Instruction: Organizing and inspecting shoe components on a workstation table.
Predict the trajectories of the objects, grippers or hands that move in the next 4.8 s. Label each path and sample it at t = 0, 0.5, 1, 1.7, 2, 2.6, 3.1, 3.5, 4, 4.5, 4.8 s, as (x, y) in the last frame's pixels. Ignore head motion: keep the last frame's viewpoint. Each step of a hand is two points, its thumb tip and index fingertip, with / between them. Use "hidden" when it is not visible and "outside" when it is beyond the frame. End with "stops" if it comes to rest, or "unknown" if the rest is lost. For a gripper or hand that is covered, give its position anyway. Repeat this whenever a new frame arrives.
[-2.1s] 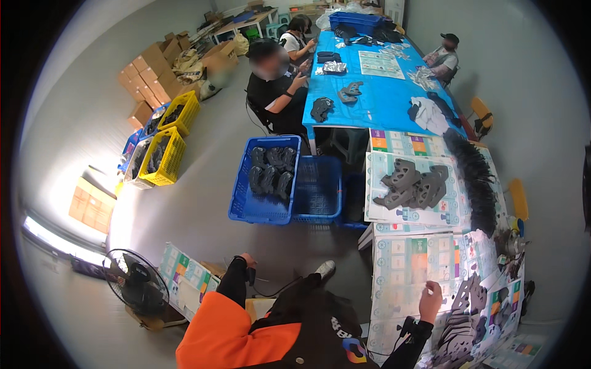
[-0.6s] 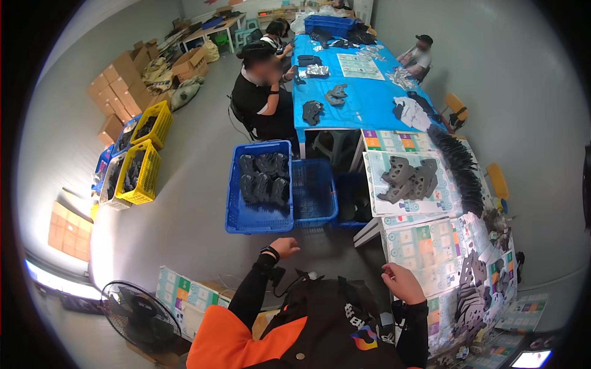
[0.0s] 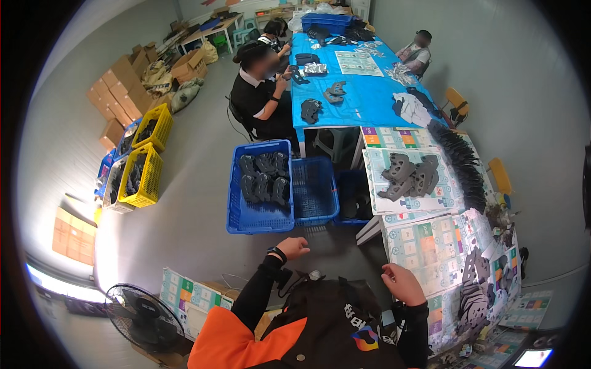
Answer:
left hand: (308, 250)/(304, 245) (311, 252)/(307, 246) (312, 243)/(312, 242) (281, 257)/(277, 257) (293, 262)/(287, 262) (326, 252)/(326, 247) (268, 218)/(293, 222) (305, 221)/(303, 217) (341, 231)/(343, 215) (301, 225)/(291, 228) (290, 245)/(283, 248)
right hand: (384, 276)/(385, 268) (386, 278)/(387, 270) (401, 259)/(387, 257) (398, 260)/(401, 261) (419, 241)/(354, 234) (392, 187)/(353, 210) (412, 200)/(382, 200) (379, 224)/(378, 221) (435, 236)/(464, 227) (441, 310)/(435, 310) (442, 300)/(438, 298)

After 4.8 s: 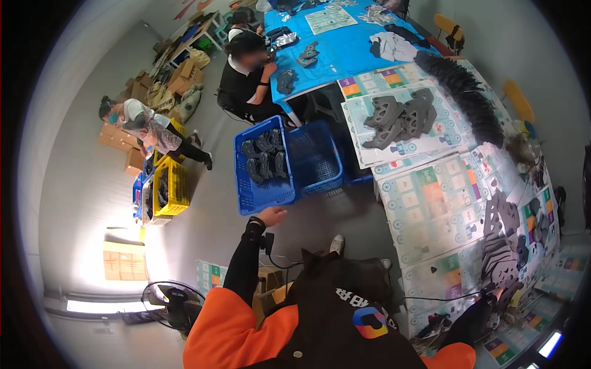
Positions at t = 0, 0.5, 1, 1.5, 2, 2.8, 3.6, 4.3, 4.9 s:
gray perforated shoe upper piece: (501, 270) (511, 288) (510, 271) (505, 261) (495, 215) (493, 266) stops
left hand: (286, 211)/(284, 214) (312, 218)/(311, 220) (322, 210)/(320, 212) (289, 171)/(268, 157) (294, 144)/(277, 139) (291, 200)/(294, 202) (223, 206)/(247, 209) (215, 214)/(238, 227) (236, 205)/(252, 217)
right hand: (472, 263)/(468, 260) (496, 296)/(500, 307) (494, 276)/(499, 284) (497, 267)/(502, 280) (485, 232)/(489, 226) (409, 360)/outside (218, 239)/(237, 198) (229, 221)/(246, 216) (271, 211)/(286, 214)

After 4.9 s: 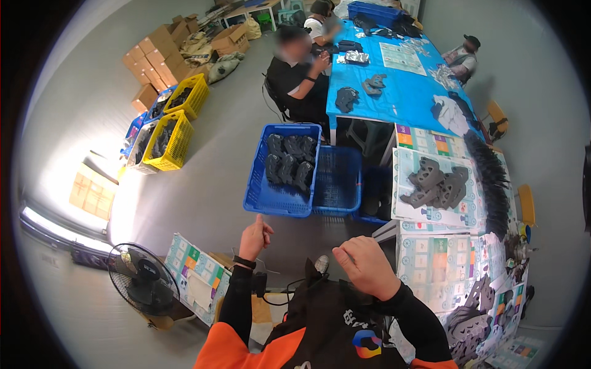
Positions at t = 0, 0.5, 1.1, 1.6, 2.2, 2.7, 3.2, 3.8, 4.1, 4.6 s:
left hand: (258, 215)/(271, 234) (275, 219)/(279, 232) (282, 223)/(284, 233) (289, 235)/(288, 239) (291, 235)/(290, 239) (330, 252)/(309, 205) unknown
right hand: (335, 253)/(345, 258) (348, 256)/(355, 262) (351, 259)/(357, 265) (343, 268)/(343, 262) (335, 276)/(322, 238) (343, 236)/(365, 195) (325, 255)/(329, 218) (332, 247)/(348, 210) (335, 246)/(351, 209) (349, 244)/(363, 206)

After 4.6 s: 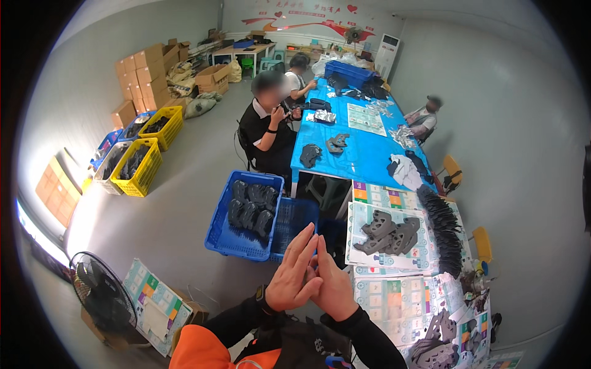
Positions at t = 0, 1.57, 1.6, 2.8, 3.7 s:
left hand: (321, 278)/(315, 237) (321, 277)/(318, 240) (322, 278)/(318, 239) (307, 284)/(294, 242) (246, 255)/(276, 264)
right hand: (311, 270)/(323, 237) (320, 264)/(332, 233) (320, 264)/(335, 232) (306, 279)/(313, 250) (381, 283)/(333, 263)

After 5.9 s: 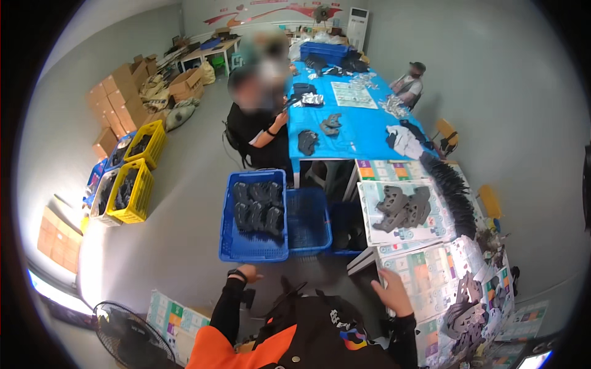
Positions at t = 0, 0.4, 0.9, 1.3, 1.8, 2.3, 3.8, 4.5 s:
left hand: (263, 278)/(256, 272) (274, 237)/(264, 217) (302, 217)/(301, 204) (142, 270)/(162, 261) (241, 259)/(250, 258) (265, 248)/(269, 242) (240, 246)/(272, 240) (266, 259)/(259, 255)
right hand: (373, 284)/(380, 271) (374, 283)/(381, 273) (285, 233)/(311, 196) (276, 313)/(265, 256) (298, 344)/(263, 289) (350, 356)/(299, 302) (375, 258)/(368, 263) (351, 275)/(353, 266)

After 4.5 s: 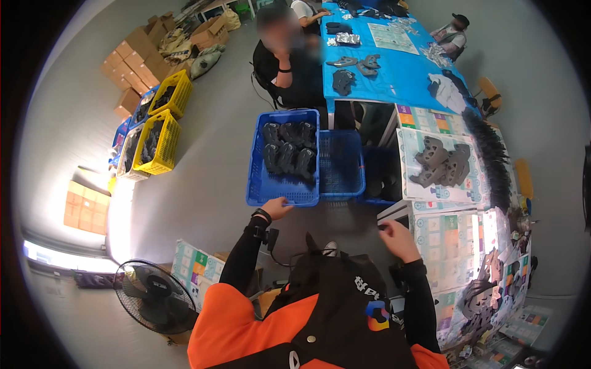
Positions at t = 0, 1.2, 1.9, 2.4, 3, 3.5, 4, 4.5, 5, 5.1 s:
left hand: (292, 207)/(285, 202) (267, 239)/(266, 244) (265, 236)/(266, 240) (269, 237)/(271, 243) (271, 236)/(270, 243) (268, 246)/(268, 247) (271, 237)/(272, 244) (268, 233)/(265, 233) (269, 237)/(270, 241) (270, 237)/(270, 240)
right hand: (382, 233)/(384, 222) (411, 276)/(403, 283) (410, 277)/(404, 280) (412, 278)/(407, 282) (405, 279)/(404, 283) (395, 284)/(401, 289) (408, 283)/(410, 287) (405, 283)/(408, 287) stops

